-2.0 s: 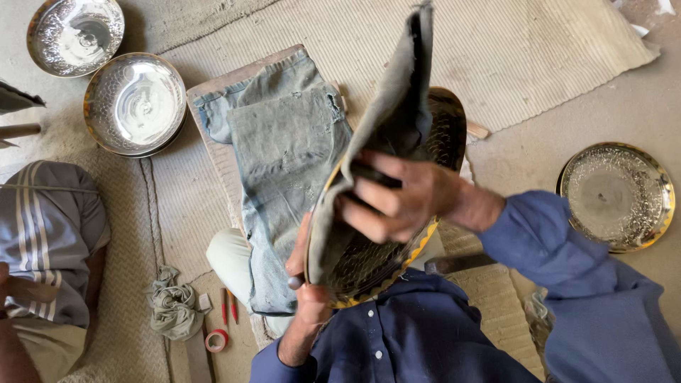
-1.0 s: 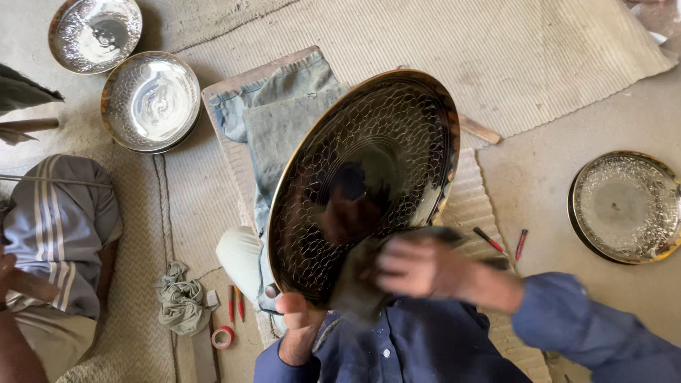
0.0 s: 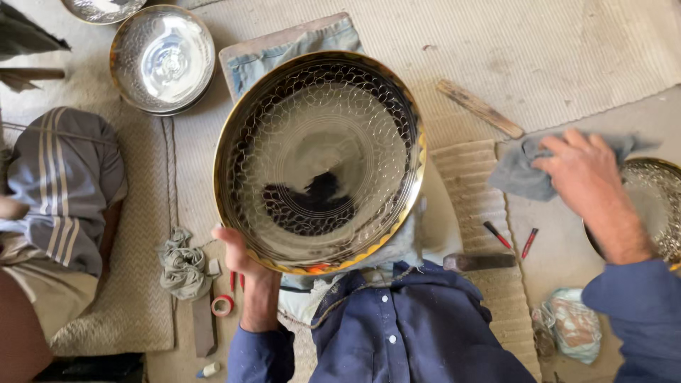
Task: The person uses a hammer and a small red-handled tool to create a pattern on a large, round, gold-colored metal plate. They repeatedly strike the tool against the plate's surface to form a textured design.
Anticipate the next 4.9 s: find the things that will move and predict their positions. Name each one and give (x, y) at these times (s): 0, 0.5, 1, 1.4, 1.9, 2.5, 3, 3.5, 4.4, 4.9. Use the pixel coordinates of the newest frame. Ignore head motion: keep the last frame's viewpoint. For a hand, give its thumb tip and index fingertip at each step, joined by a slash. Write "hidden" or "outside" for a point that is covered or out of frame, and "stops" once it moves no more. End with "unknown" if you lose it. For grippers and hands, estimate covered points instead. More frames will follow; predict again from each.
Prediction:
dark grey wiping cloth: (537, 168) (493, 185) stops
braided rope: (362, 285) (362, 285) (362, 285) (362, 285) (338, 320) (339, 135) (355, 102) (359, 95) (331, 121) (331, 121)
thick red-handled punch: (237, 204) (220, 180) (229, 181) (206, 289) (303, 351) (194, 167) (235, 114) (241, 105) (260, 262) (338, 265)
thin red-and-black punch: (497, 235) (497, 235) (497, 235) (497, 235) (497, 235) (497, 235) (497, 235) (497, 235) (505, 239) (511, 202)
left hand: (218, 231)/(242, 187) (225, 170)/(254, 156) (235, 170)/(252, 156) (234, 256)/(242, 253) (312, 349)/(308, 339) (196, 168)/(195, 168) (246, 116)/(237, 108) (255, 102)/(240, 116) (255, 271)/(254, 260) (338, 277)/(335, 251)
right hand: (553, 175)/(532, 163) (426, 144)/(429, 115) (419, 125)/(413, 105) (432, 250)/(430, 239) (418, 300)/(395, 284) (481, 91)/(480, 79) (449, 118)/(447, 113) (456, 142)/(457, 142) (503, 230)/(503, 209) (520, 200)/(517, 196)

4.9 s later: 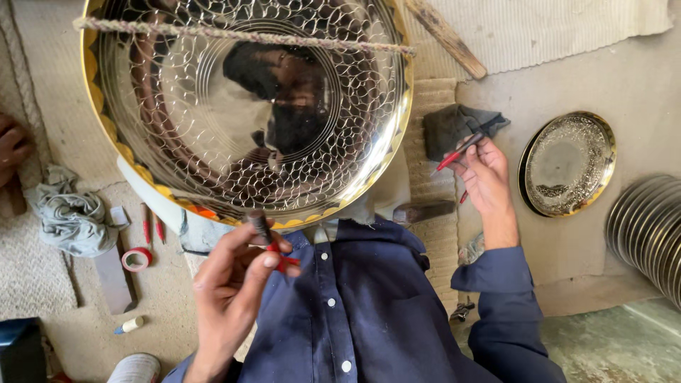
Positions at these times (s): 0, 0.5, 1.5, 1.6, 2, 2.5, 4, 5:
thick red-handled punch: (269, 243) (296, 241) (429, 212) (455, 196) (491, 197) (397, 254) (281, 174) (286, 175)
thin red-and-black punch: (460, 151) (455, 171) (455, 207) (455, 211) (454, 229) stops
dark wooden mallet stick: (425, 211) (425, 211) (425, 211) (425, 211) (425, 211) hidden (392, 187) (348, 181)
left hand: (271, 258)/(265, 225) (300, 257)/(293, 225) (378, 293)/(392, 262) (349, 302)/(360, 292) (351, 343)/(367, 315) (381, 265)/(386, 247) (277, 202)/(285, 156) (280, 201)/(290, 157)
right hand: (468, 148)/(466, 143) (462, 158)/(467, 151) (422, 206)/(420, 201) (440, 194)/(442, 192) (470, 194)/(487, 193) (404, 247)/(396, 232) (407, 239)/(401, 187) (376, 224)/(384, 161)

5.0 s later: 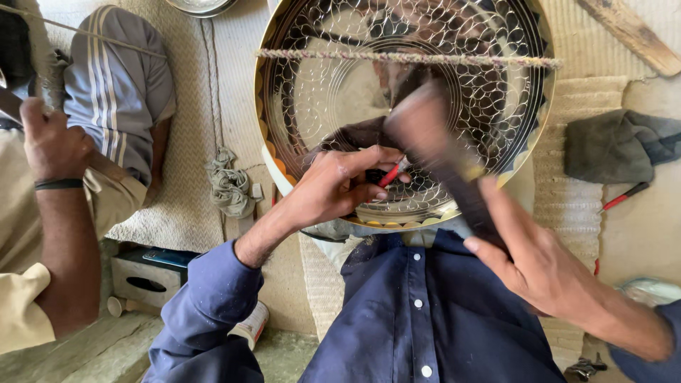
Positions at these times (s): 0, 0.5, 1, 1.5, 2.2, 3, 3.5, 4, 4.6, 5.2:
thick red-handled punch: (393, 173) (391, 174) (396, 177) (396, 174) (399, 172) (399, 174) (401, 176) (374, 143) (384, 146) (386, 148)
dark wooden mallet stick: (460, 186) (462, 191) (483, 191) (477, 191) (526, 175) (481, 186) (506, 168) (575, 187) (584, 128) (638, 140)
left hand: (383, 197)/(399, 157) (384, 199)/(401, 158) (388, 197)/(408, 157) (388, 192)/(406, 155) (389, 193)/(405, 152) (394, 191)/(411, 151) (393, 195)/(412, 156) (380, 166)/(373, 126) (386, 170)/(385, 128) (387, 172)/(385, 127)
right hand: (482, 239)/(506, 171) (485, 236)/(505, 171) (494, 237)/(513, 170) (491, 240)/(513, 170) (501, 247)/(546, 170) (490, 237)/(510, 163) (499, 235)/(520, 161) (491, 211)/(524, 189) (528, 197)/(576, 162) (553, 177)/(569, 158)

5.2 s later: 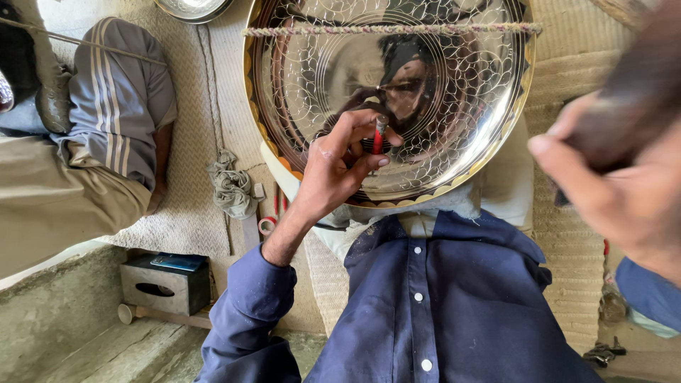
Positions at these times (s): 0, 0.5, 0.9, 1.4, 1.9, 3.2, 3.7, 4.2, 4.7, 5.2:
thick red-handled punch: (379, 136) (382, 139) (384, 137) (385, 139) (383, 145) (389, 141) (388, 147) (391, 147) stops
dark wooden mallet stick: (628, 106) (627, 92) (519, 85) (485, 103) (479, 138) (485, 115) (481, 144) (486, 129) (497, 123) (485, 132)
left hand: (382, 160)/(376, 115) (380, 160)/(378, 120) (383, 160)/(379, 122) (384, 159)/(382, 122) (385, 160)/(383, 123) (381, 161)/(389, 124) (380, 162)/(394, 130) (379, 164)/(398, 124) (382, 164)/(399, 126) (384, 166)/(401, 131)
right hand: (546, 152)/(561, 132) (550, 137)/(564, 130) (518, 158)/(518, 86) (524, 166)/(502, 97) (524, 161)/(514, 95) (521, 175)/(503, 104) (520, 176)/(518, 104) (525, 177)/(509, 114) (523, 178)/(510, 109) (533, 183)/(509, 116)

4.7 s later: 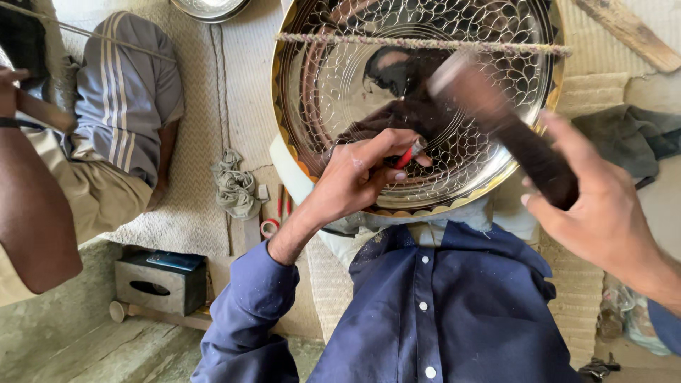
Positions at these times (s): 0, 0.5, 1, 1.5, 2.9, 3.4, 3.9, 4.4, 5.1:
thick red-handled punch: (408, 155) (411, 156) (411, 157) (403, 149) (404, 149) (404, 149) (403, 149) (400, 150) (400, 142)
dark wooden mallet stick: (513, 136) (502, 145) (511, 159) (515, 158) (626, 118) (498, 137) (503, 139) (508, 140) (578, 114)
left hand: (396, 170)/(418, 134) (398, 172)/(419, 138) (393, 172)/(420, 139) (398, 169)/(409, 130) (390, 167)/(410, 130) (392, 165)/(412, 131) (392, 165)/(410, 130) (387, 166)/(411, 134) (391, 161)/(402, 125)
right hand: (534, 192)/(528, 123) (546, 198)/(529, 131) (552, 208)/(533, 149) (538, 191)/(571, 144) (541, 170)/(571, 144) (540, 182)/(540, 120) (539, 185)/(527, 122) (539, 195)/(526, 130) (560, 171)/(599, 118)

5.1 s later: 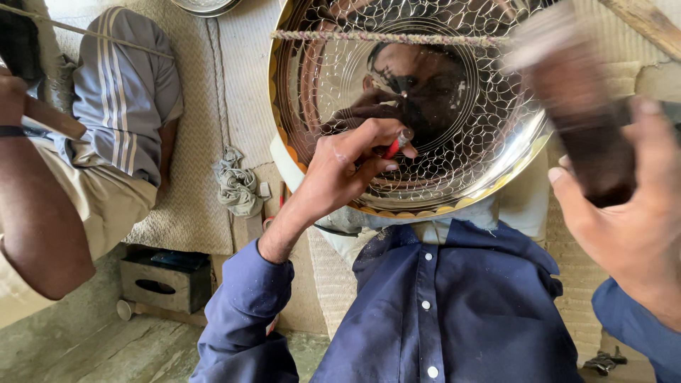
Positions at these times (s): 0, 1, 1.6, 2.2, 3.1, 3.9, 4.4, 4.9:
thick red-handled punch: (397, 144) (393, 149) (392, 149) (380, 127) (395, 138) (401, 145) (399, 146) (405, 141)
dark wooden mallet stick: (580, 112) (497, 148) (489, 145) (547, 151) (540, 133) (497, 142) (488, 140) (504, 124)
left hand: (388, 163)/(399, 126) (389, 163)/(397, 134) (385, 163)/(400, 131) (387, 146)/(390, 112) (395, 153)/(396, 119) (400, 158)/(406, 129) stops
right hand: (562, 170)/(602, 116) (536, 177)/(534, 109) (533, 177)/(513, 118) (530, 193)/(586, 140) (532, 183)/(594, 135) (548, 172)/(555, 137) (542, 167)/(536, 105) (538, 169)/(527, 105)

